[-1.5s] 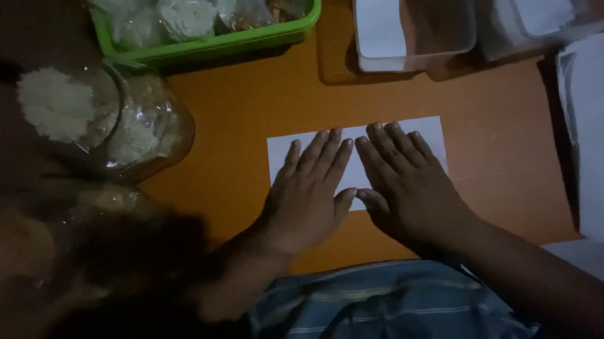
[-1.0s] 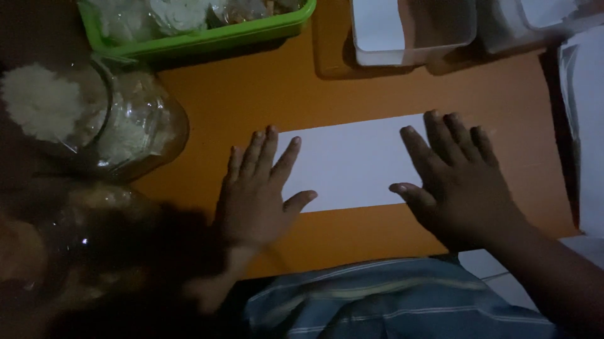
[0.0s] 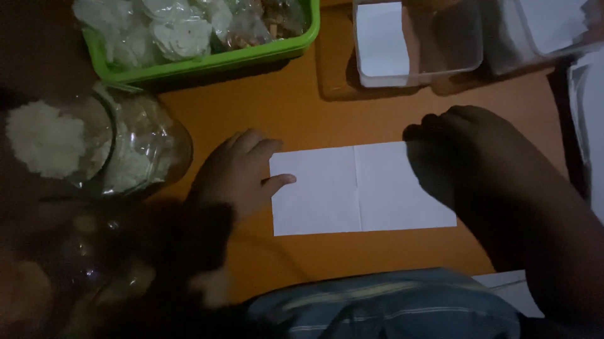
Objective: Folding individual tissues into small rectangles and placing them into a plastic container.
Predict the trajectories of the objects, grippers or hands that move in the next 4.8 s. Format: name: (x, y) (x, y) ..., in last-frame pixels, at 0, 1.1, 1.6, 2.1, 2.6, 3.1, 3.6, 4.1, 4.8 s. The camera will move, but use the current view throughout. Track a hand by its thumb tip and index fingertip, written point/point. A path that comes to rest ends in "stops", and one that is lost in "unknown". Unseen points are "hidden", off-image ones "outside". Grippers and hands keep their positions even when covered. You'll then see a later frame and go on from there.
white tissue: (359, 187) (361, 170) (363, 173) (363, 172) (365, 174) (369, 180) (368, 176) (362, 175) (366, 177)
left hand: (291, 178)/(281, 150) (268, 162)/(281, 161) (274, 185)/(289, 186) (299, 206)/(293, 187) (356, 199)/(356, 150) (362, 203)/(357, 150) (345, 196)/(337, 146) (326, 198)/(309, 143) (305, 195)/(287, 140)

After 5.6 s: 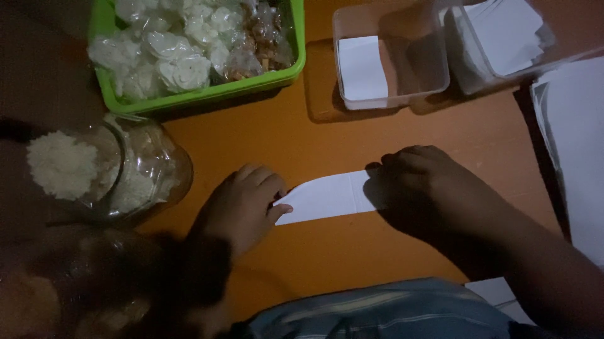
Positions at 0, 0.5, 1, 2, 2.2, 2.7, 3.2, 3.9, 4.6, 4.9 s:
white tissue: (354, 192) (352, 193) (346, 190) (375, 188) (376, 186) (377, 187) (373, 187) (367, 188) (375, 185) (373, 184)
left hand: (289, 209)/(280, 198) (287, 195)/(283, 172) (300, 183)/(296, 163) (318, 185)/(323, 181) (329, 195)/(326, 182) (336, 198)/(332, 178) (335, 200)/(333, 177) (336, 203)/(331, 178) (335, 205)/(329, 181) (335, 200)/(331, 177)
right hand: (377, 191)/(379, 191) (382, 203)/(365, 175) (386, 204)/(379, 184) (361, 205)/(360, 189) (356, 198)/(359, 194) (388, 208)/(378, 152) (384, 194)/(374, 161) (356, 213)/(345, 199) (390, 209)/(410, 204) (402, 205)/(414, 187)

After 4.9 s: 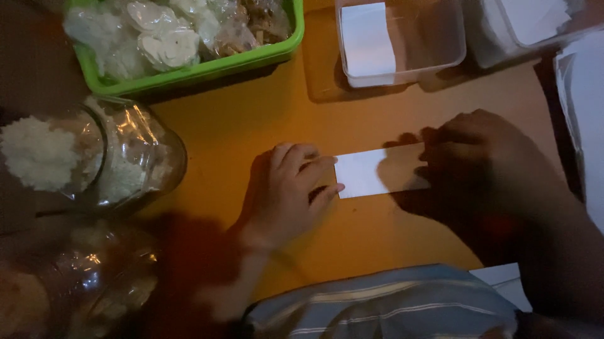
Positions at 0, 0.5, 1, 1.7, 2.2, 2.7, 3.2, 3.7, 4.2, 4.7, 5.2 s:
white tissue: (379, 171) (370, 172) (374, 169) (368, 171) (371, 173) (384, 172) (379, 175) (374, 180) (420, 38) outside (412, 19)
left hand: (338, 188)/(333, 164) (338, 204)/(340, 157) (338, 203)/(338, 157) (344, 212)/(344, 160) (356, 221)/(354, 164) (356, 218)/(353, 159) (343, 186)/(340, 175) (357, 191)/(340, 158) (384, 50)/(375, 49) (393, 6)/outside (383, 26)/(389, 13)
right hand: (410, 194)/(424, 174) (354, 224)/(336, 174) (357, 239)/(334, 194) (363, 220)/(357, 167) (362, 209)/(359, 144) (392, 186)/(430, 112) (396, 198)/(378, 150) (387, 169)/(386, 161) (471, 10)/outside (451, 10)/(449, 1) (440, 33)/(440, 36)

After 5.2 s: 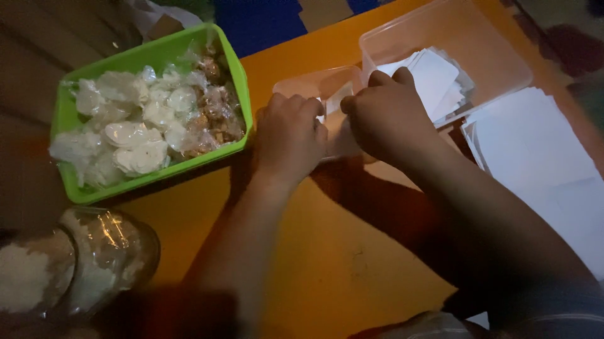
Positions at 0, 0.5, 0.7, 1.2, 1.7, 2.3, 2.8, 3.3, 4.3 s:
white tissue: (337, 115) (331, 117) (334, 116) (332, 116) (331, 115) (344, 123) (343, 126) stops
white tissue: (543, 179) (543, 179) (543, 179) (543, 179) (543, 179) (543, 179) (543, 179) (528, 171) (438, 205)
left hand: (315, 123)/(317, 114) (315, 132)/(307, 125) (319, 134)/(312, 135) (318, 134)/(312, 143) (323, 135)/(311, 142) (334, 142)/(332, 150) (391, 158)/(386, 149) (503, 203)/(528, 180) (423, 249)/(427, 244)
right hand: (363, 121)/(363, 124) (357, 128)/(357, 128) (348, 140)/(355, 144) (330, 139)/(344, 143) (326, 141)/(338, 143) (435, 133)/(417, 118) (561, 210)/(559, 173) (528, 237)/(551, 207) (494, 277)/(521, 243)

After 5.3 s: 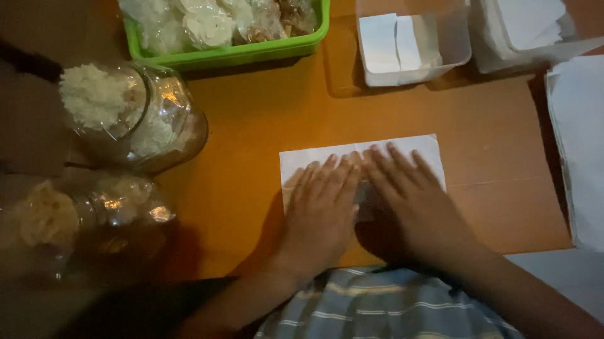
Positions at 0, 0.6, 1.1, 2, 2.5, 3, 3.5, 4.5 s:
white tissue: (362, 183) (364, 178) (363, 177) (356, 150) (349, 133) (345, 142) (349, 145) (355, 141)
left hand: (349, 202)/(357, 168) (329, 206)/(310, 157) (306, 236)/(307, 198) (303, 188)/(292, 160) (295, 169)/(292, 150) (333, 196)/(326, 147) (346, 198)/(340, 147) (290, 160)/(273, 133)
right hand: (379, 209)/(369, 164) (392, 203)/(409, 147) (429, 233)/(421, 196) (425, 154)/(420, 147) (414, 156)/(417, 122) (373, 194)/(370, 136) (356, 195)/(346, 145) (414, 162)/(414, 120)

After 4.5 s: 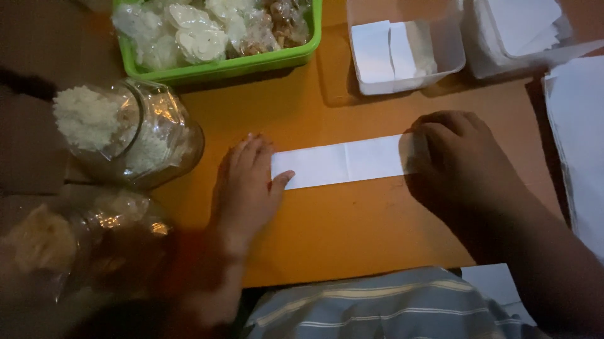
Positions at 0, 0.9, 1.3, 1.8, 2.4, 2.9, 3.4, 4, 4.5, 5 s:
white tissue: (346, 162) (356, 160) (353, 168) (344, 169) (334, 182) (362, 174) stops
left hand: (287, 172)/(270, 145) (271, 172)/(285, 175) (273, 187)/(291, 175) (267, 180)/(282, 171) (317, 199)/(326, 196) (309, 184)/(307, 168) (317, 187)/(316, 171) (321, 188)/(319, 170) (326, 216)/(326, 171) (325, 217)/(322, 165)
right hand: (411, 172)/(411, 130) (433, 160)/(429, 141) (421, 187)/(413, 155) (372, 209)/(355, 169) (350, 234)/(338, 189) (350, 234)/(346, 203) (357, 221)/(359, 200) (345, 224)/(334, 180) (347, 239)/(326, 184) (350, 248)/(325, 191)

